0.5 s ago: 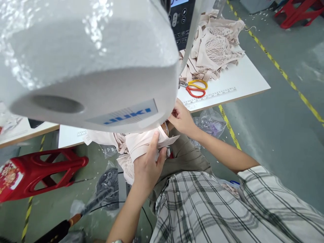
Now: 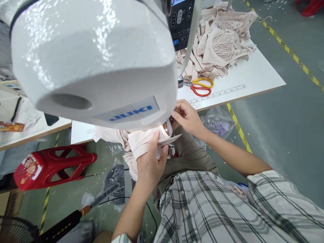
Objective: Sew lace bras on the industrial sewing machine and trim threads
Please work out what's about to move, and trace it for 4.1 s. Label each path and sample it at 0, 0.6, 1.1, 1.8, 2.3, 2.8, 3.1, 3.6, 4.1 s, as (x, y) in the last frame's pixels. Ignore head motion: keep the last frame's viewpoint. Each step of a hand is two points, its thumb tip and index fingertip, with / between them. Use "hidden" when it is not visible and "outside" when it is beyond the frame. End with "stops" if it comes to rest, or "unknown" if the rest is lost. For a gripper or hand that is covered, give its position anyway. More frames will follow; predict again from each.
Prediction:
pale pink lace bra: (147, 143) (149, 141) (174, 151) (173, 156) (199, 157) (176, 145) (167, 172) (213, 169) (218, 162)
left hand: (164, 146)/(158, 131) (166, 145)/(147, 128) (195, 171)/(182, 149) (172, 165)/(177, 173) (177, 150)/(174, 141) (133, 173)/(135, 181) (150, 170)/(150, 173) (202, 156)/(194, 163) (190, 150)/(193, 143)
right hand: (170, 112)/(171, 112) (171, 118)/(171, 118) (181, 141)/(181, 144) (183, 157)/(186, 162) (215, 150)/(203, 149) (175, 150)/(174, 143) (162, 193)/(168, 184) unknown

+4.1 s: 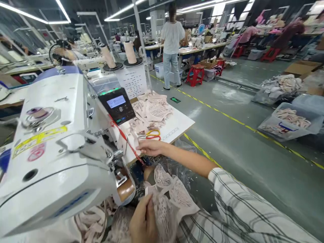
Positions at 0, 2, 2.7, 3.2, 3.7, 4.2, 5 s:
pale pink lace bra: (171, 199) (129, 206) (132, 202) (132, 202) (130, 204) (130, 203) (128, 201)
left hand: (148, 199)/(150, 191) (117, 197)/(124, 189) (116, 200)/(122, 190) (113, 203)/(117, 195) (107, 207)/(111, 199) (111, 202)/(114, 195) (111, 197)/(118, 198)

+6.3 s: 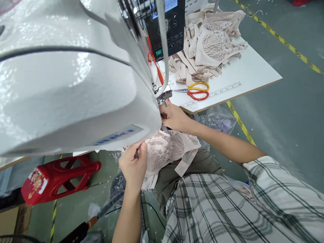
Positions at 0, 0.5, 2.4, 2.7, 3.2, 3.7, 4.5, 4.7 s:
pale pink lace bra: (165, 151) (162, 150) (205, 168) (182, 172) (176, 167) (180, 159) (188, 166) (186, 170)
pale pink bra strap: (164, 134) (164, 135) (226, 126) (175, 159) (169, 163) (167, 165) (163, 163) (165, 165)
right hand: (153, 119)/(152, 118) (151, 120)/(151, 119) (231, 123)/(227, 126) (181, 170)/(182, 168) (173, 166)/(175, 167) (172, 179)/(172, 184) (166, 173)/(162, 178) (165, 170)/(161, 173)

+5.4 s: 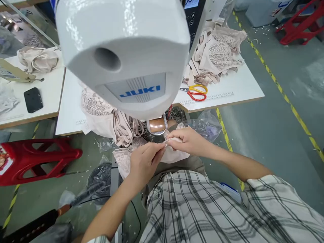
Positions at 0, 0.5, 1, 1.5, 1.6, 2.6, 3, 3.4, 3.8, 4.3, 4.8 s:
pale pink lace bra: (175, 147) (175, 144) (168, 143) (165, 140) (165, 140) (171, 130) (173, 130) (176, 128) (172, 129) (168, 133) (155, 162)
pale pink bra strap: (168, 141) (168, 142) (160, 130) (156, 123) hidden hidden hidden hidden hidden hidden (136, 149)
left hand: (163, 147)/(165, 147) (162, 143)/(165, 144) (156, 136)/(156, 136) (147, 134)/(155, 127) (147, 134)/(154, 127) (154, 129)/(157, 126) (153, 127)/(156, 125) (155, 128)/(157, 124) (153, 130)/(155, 124) (153, 134)/(153, 135) (129, 154)/(132, 159)
right hand: (168, 142)/(170, 148) (169, 145)/(168, 150) (162, 131)/(163, 135) (158, 124)/(158, 126) (158, 126)/(155, 122) (165, 117)/(158, 114) (165, 114)/(155, 111) (167, 113)/(160, 113) (165, 115)/(160, 113) (169, 125)/(170, 127) (134, 148)/(138, 149)

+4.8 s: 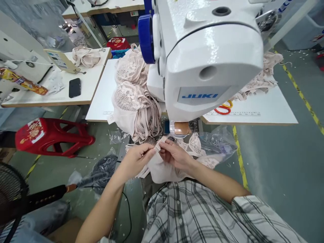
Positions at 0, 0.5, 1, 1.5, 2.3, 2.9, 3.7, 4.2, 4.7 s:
pale pink lace bra: (175, 162) (178, 154) (186, 154) (193, 156) (181, 154) (180, 154) (196, 159) (209, 164) (198, 139)
scissors with red and yellow handles: (223, 108) (223, 108) (223, 108) (217, 106) (187, 155) (184, 155) (226, 102) (223, 104) (223, 104)
pale pink bra strap: (159, 145) (163, 146) (170, 142) (178, 150) (169, 143) (167, 140) hidden hidden hidden
left hand: (153, 148)/(153, 154) (161, 143)/(164, 145) (169, 142)/(170, 148) (177, 143)/(175, 148) (169, 143)/(169, 148) (169, 141)/(168, 147) unknown
right hand: (160, 144)/(159, 146) (165, 152)/(164, 151) (170, 147)/(167, 148) (222, 108)/(220, 104) (190, 158)/(185, 151) (185, 158)/(180, 150) (231, 106)/(227, 103) (195, 165)/(193, 157) (192, 119)/(194, 119)

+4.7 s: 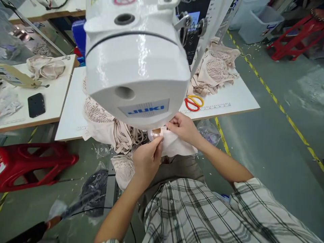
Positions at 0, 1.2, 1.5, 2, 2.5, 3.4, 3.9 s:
pale pink lace bra: (175, 143) (169, 140) (167, 141) (168, 141) (171, 138) (184, 156) (196, 166)
left hand: (159, 144)/(161, 138) (155, 138)/(156, 134) (153, 138)/(153, 135) (151, 139)/(151, 135) (150, 138)/(150, 134) (196, 183)/(187, 162) (191, 161)/(181, 169)
right hand: (165, 124)/(167, 123) (160, 117)/(159, 116) (158, 117)/(158, 116) (177, 126)/(171, 124) (191, 135)/(187, 135) (199, 176)/(195, 182) (167, 81)/(169, 77)

